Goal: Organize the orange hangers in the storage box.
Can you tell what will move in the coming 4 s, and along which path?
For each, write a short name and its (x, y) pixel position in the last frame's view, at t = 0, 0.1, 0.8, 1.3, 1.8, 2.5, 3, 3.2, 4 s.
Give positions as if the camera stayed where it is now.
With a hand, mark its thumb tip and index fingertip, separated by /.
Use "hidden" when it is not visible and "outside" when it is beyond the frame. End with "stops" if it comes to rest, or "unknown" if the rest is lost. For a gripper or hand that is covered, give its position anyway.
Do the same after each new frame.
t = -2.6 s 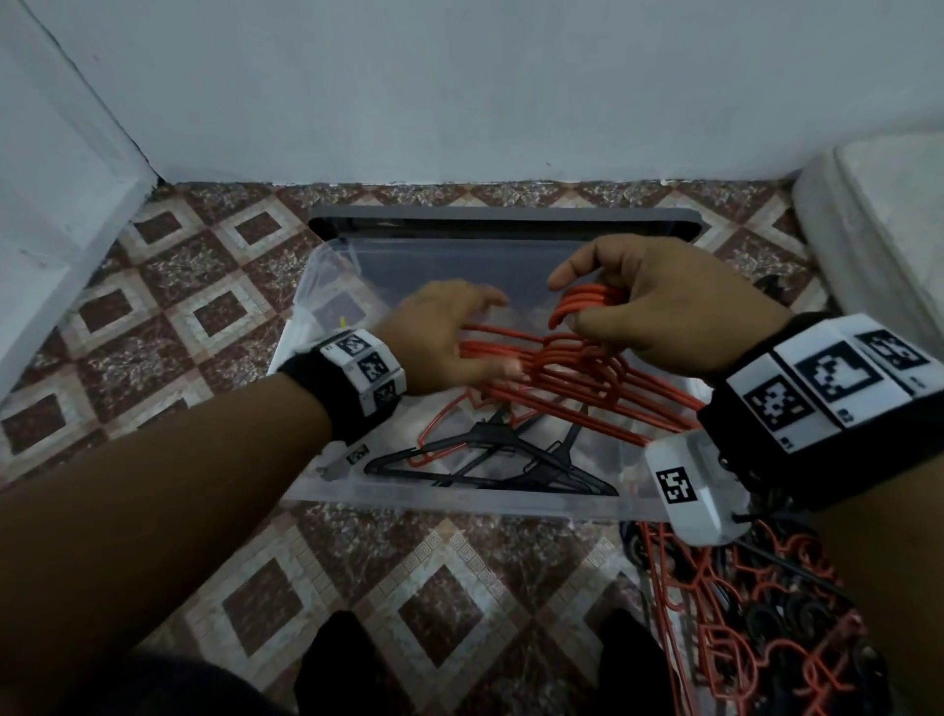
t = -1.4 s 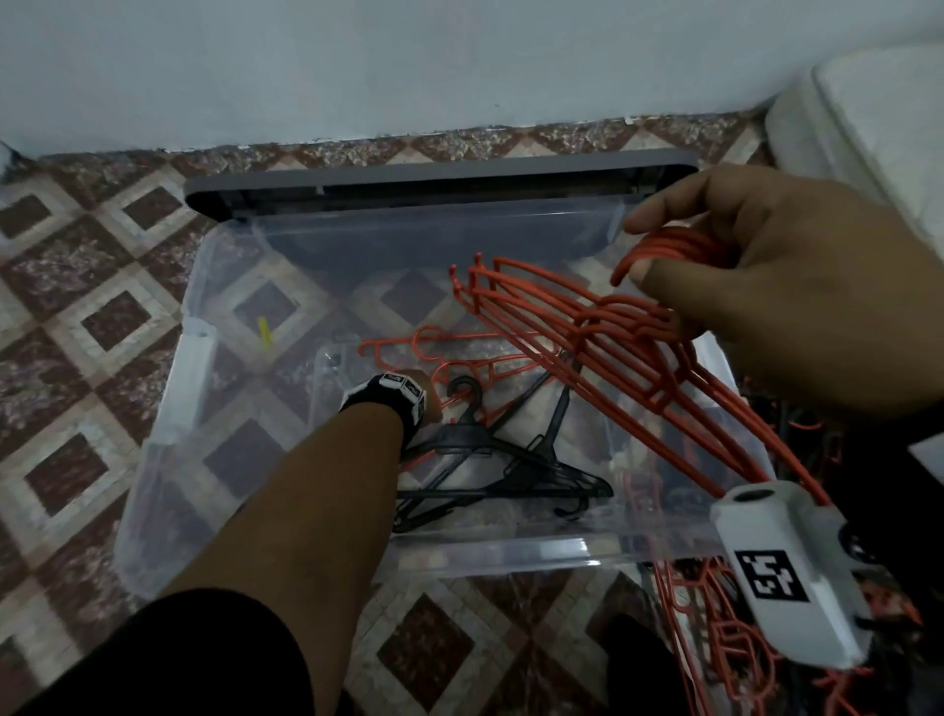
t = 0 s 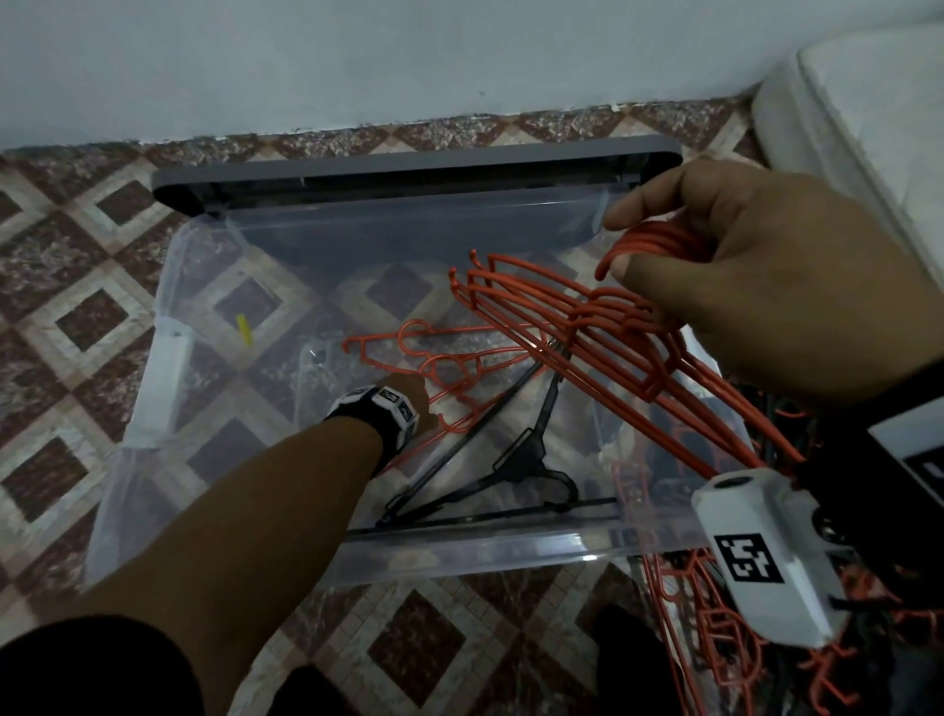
bunch of orange hangers: (619, 354) (618, 356) (625, 330) (657, 306) (675, 339) (619, 396) (618, 382) (627, 376) (615, 416)
orange plastic hanger: (454, 387) (454, 387) (455, 358) (386, 309) (440, 356) (473, 384) (435, 416) (392, 405) (525, 412)
left hand: (432, 419)/(412, 400) (429, 413)/(410, 368) (418, 343)/(409, 350) (330, 282)/(332, 294) (383, 310)/(391, 315) (499, 296)/(501, 216) (425, 286)/(425, 280) (397, 288)/(438, 248) (523, 338)/(543, 317)
right hand: (618, 255)/(609, 229) (615, 258)/(607, 232) (634, 229)/(624, 204) (688, 174)/(679, 153) (673, 215)/(646, 175) (537, 302)/(543, 303) (592, 276)/(574, 272) (611, 258)/(586, 255) (561, 335)/(527, 293)

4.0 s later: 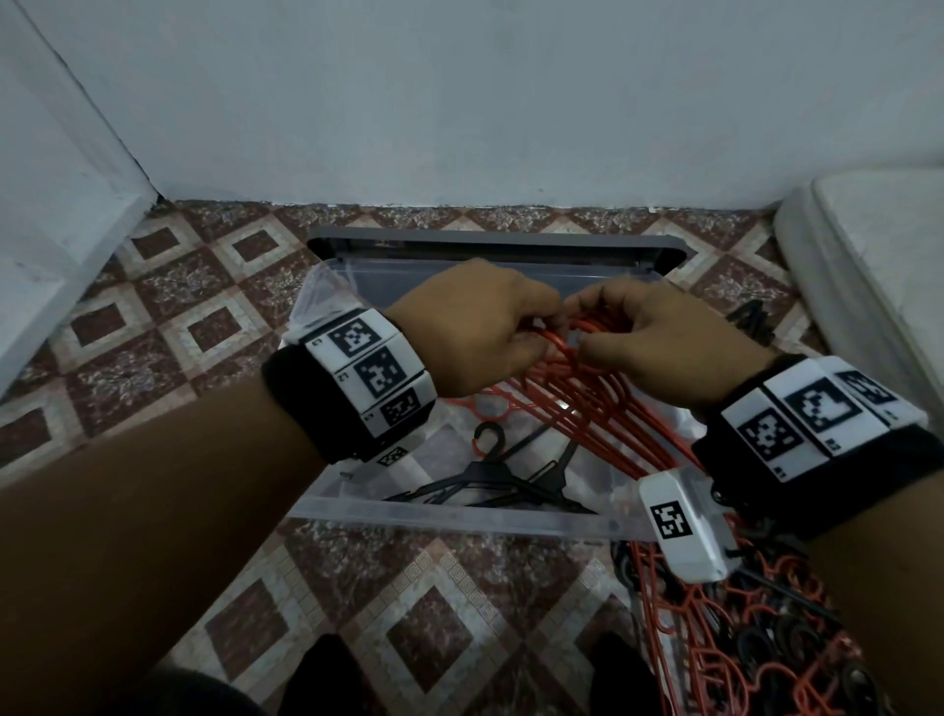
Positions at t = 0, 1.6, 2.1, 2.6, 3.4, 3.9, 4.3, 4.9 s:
bunch of orange hangers: (602, 399) hidden hidden hidden (627, 367) (573, 381) (560, 380) (553, 389)
orange plastic hanger: (490, 406) (490, 406) hidden hidden (469, 401) (529, 390) hidden hidden

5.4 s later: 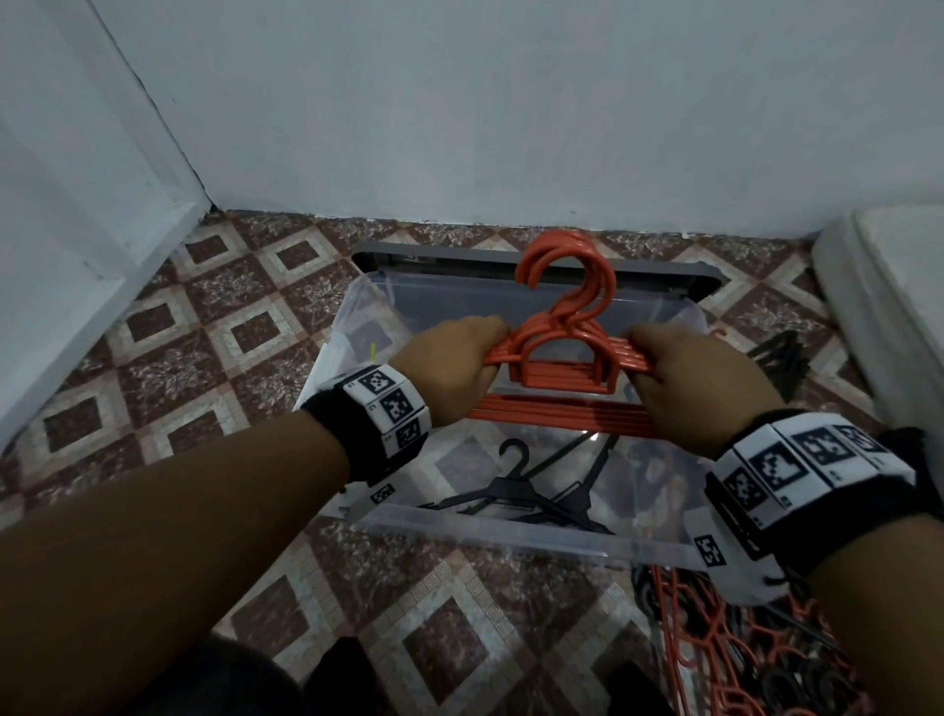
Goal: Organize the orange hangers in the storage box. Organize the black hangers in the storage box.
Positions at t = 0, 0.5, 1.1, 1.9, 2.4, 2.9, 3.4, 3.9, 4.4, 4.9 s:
bunch of orange hangers: (565, 369) (522, 406) (446, 406) (440, 416) (439, 415) (449, 416) stops
black plastic hanger: (512, 497) (512, 497) (512, 497) (512, 497) (512, 497) (512, 497) (521, 498) (568, 420) (636, 390) (639, 329)
left hand: (495, 360)/(500, 360) (472, 399)/(476, 394) (404, 434)/(407, 422) (405, 436)/(401, 409) (389, 450)/(395, 425) (444, 406)/(436, 400) (511, 450)/(516, 433) (572, 382)/(563, 392) (609, 265)/(583, 240) (538, 459)/(534, 445)
right hand: (628, 360)/(624, 365) (570, 388)/(575, 391) (553, 381)/(570, 359) (569, 394)/(583, 383) (570, 392)/(584, 383) (584, 382)/(597, 376) (594, 387)/(608, 378) (574, 366)/(561, 365) (609, 253)/(591, 246) (653, 263)/(632, 240)

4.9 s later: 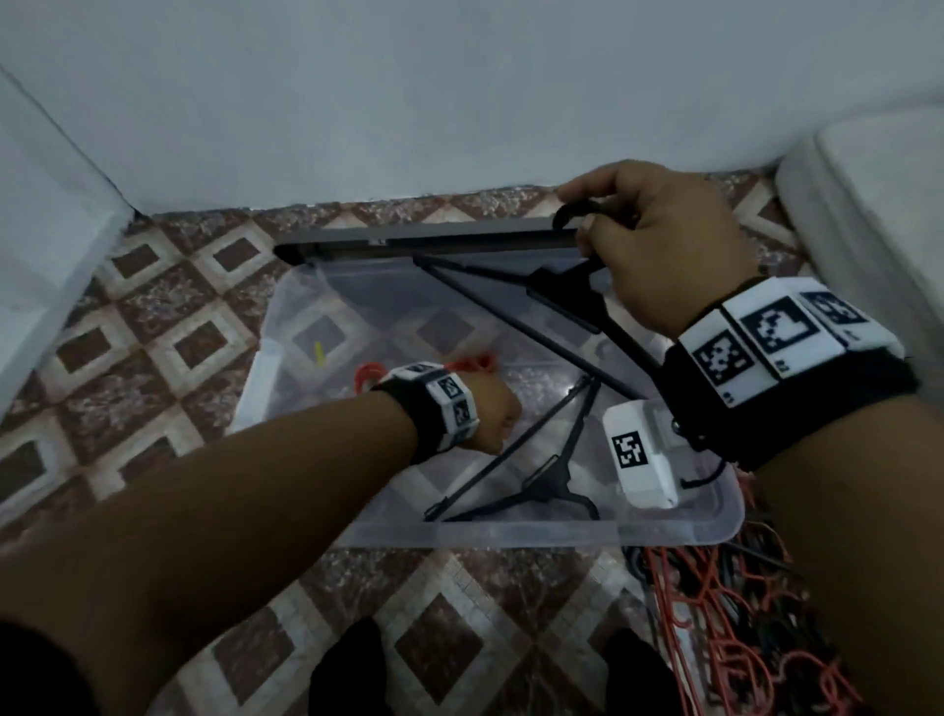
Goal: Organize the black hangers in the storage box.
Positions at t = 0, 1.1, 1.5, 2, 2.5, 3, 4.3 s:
black plastic hanger: (561, 307) (646, 278) (636, 278) (600, 318) (534, 376) (503, 346) (536, 441)
black plastic hanger: (537, 469) (550, 461) (547, 429) (464, 390) (478, 383) (510, 350) (535, 445)
left hand: (503, 447)/(499, 431) (520, 480)/(508, 483) (506, 466)/(508, 452) (393, 341)/(413, 341) (425, 334)/(437, 330) (481, 373)/(453, 411) (504, 421)/(496, 419)
right hand: (587, 218)/(560, 194) (649, 208)/(624, 184) (645, 194)/(621, 180) (618, 222)/(598, 202) (522, 282)/(502, 254) (543, 230)/(532, 206) (587, 274)/(596, 300)

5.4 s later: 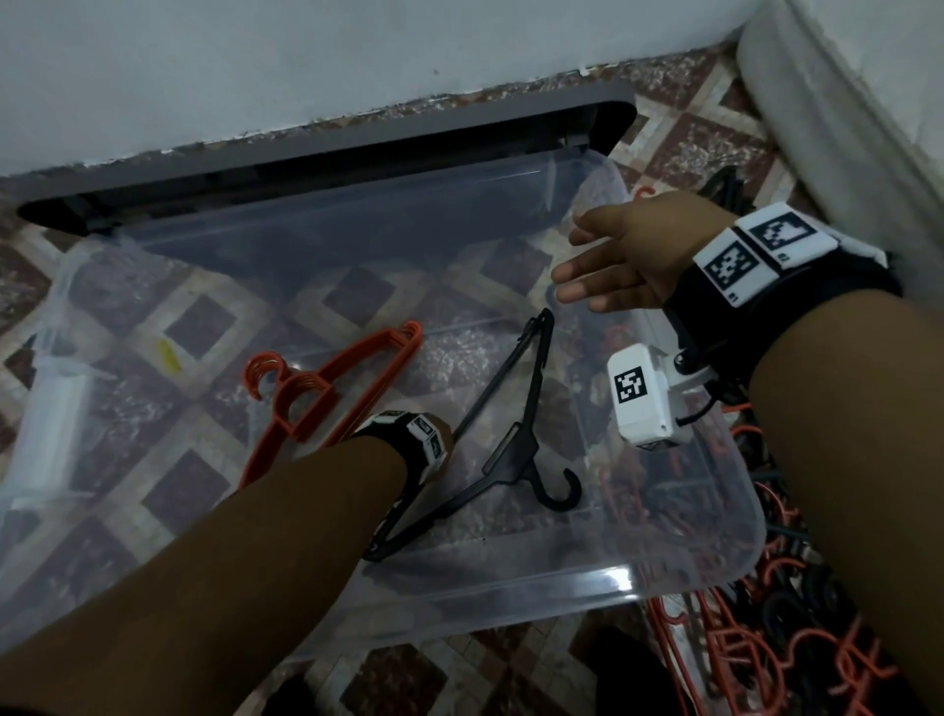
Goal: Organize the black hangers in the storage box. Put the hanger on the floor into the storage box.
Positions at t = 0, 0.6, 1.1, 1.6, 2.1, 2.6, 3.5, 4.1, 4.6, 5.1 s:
black plastic hanger: (497, 443) (533, 443) (533, 443) (533, 443) (533, 443) (533, 443) (533, 443) (533, 443) (533, 443) hidden
bundle of black and orange hangers: hidden (849, 638) (849, 638) (849, 638) (899, 652) (825, 597) (886, 561) outside outside hidden
left hand: (416, 474)/(416, 465) (462, 422)/(435, 409) outside (769, 627)/(721, 605) (812, 609)/(789, 573) (785, 580)/(705, 555) (907, 597)/(871, 575) outside unknown
right hand: (580, 213)/(570, 244) (682, 142)/(669, 170) outside outside outside (895, 611)/(920, 590) (877, 590)/outside outside unknown

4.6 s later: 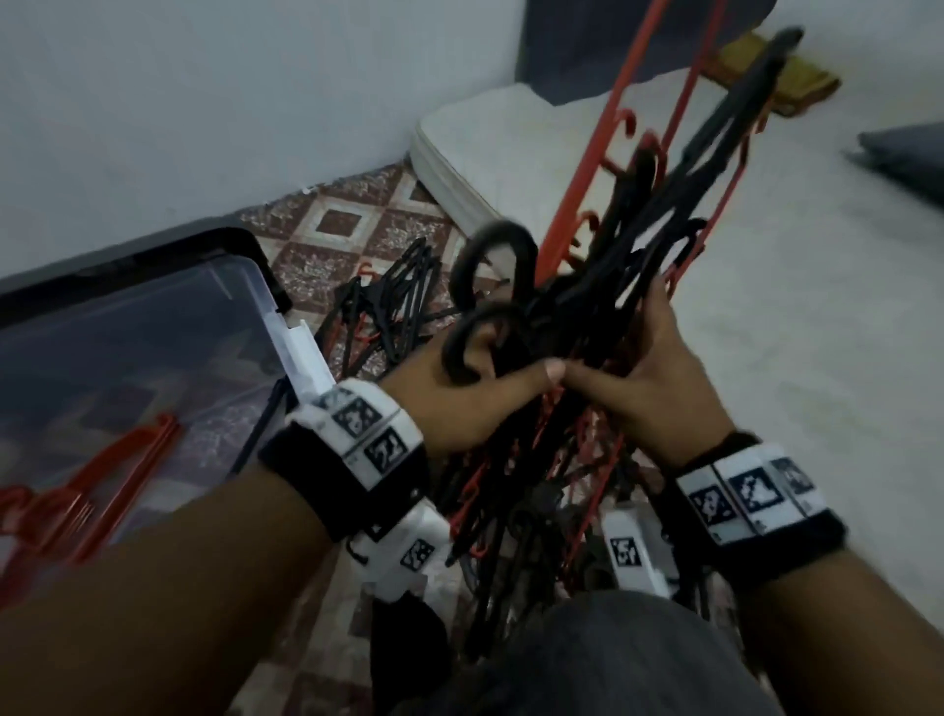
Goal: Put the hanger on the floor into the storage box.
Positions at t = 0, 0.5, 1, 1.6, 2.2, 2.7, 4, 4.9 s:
bundle of black and orange hangers: (568, 332) (539, 216) (533, 353) (494, 319) (441, 204) (428, 338) (376, 301) (310, 223)
left hand: (565, 359)/(565, 332) (528, 198)/(500, 188) (532, 359)/(516, 333) (493, 327)/(468, 329) (438, 177)/(419, 151) (427, 338)/(408, 342) (381, 308)/(373, 291) (317, 225)/(309, 232)
right hand: (551, 356)/(618, 252) (554, 226)/(594, 115) (528, 363)/(535, 314) (495, 344)/(500, 308) (471, 196)/(486, 113) (439, 359)/(449, 302) (545, 312)/(558, 297) (584, 319)/(624, 294)

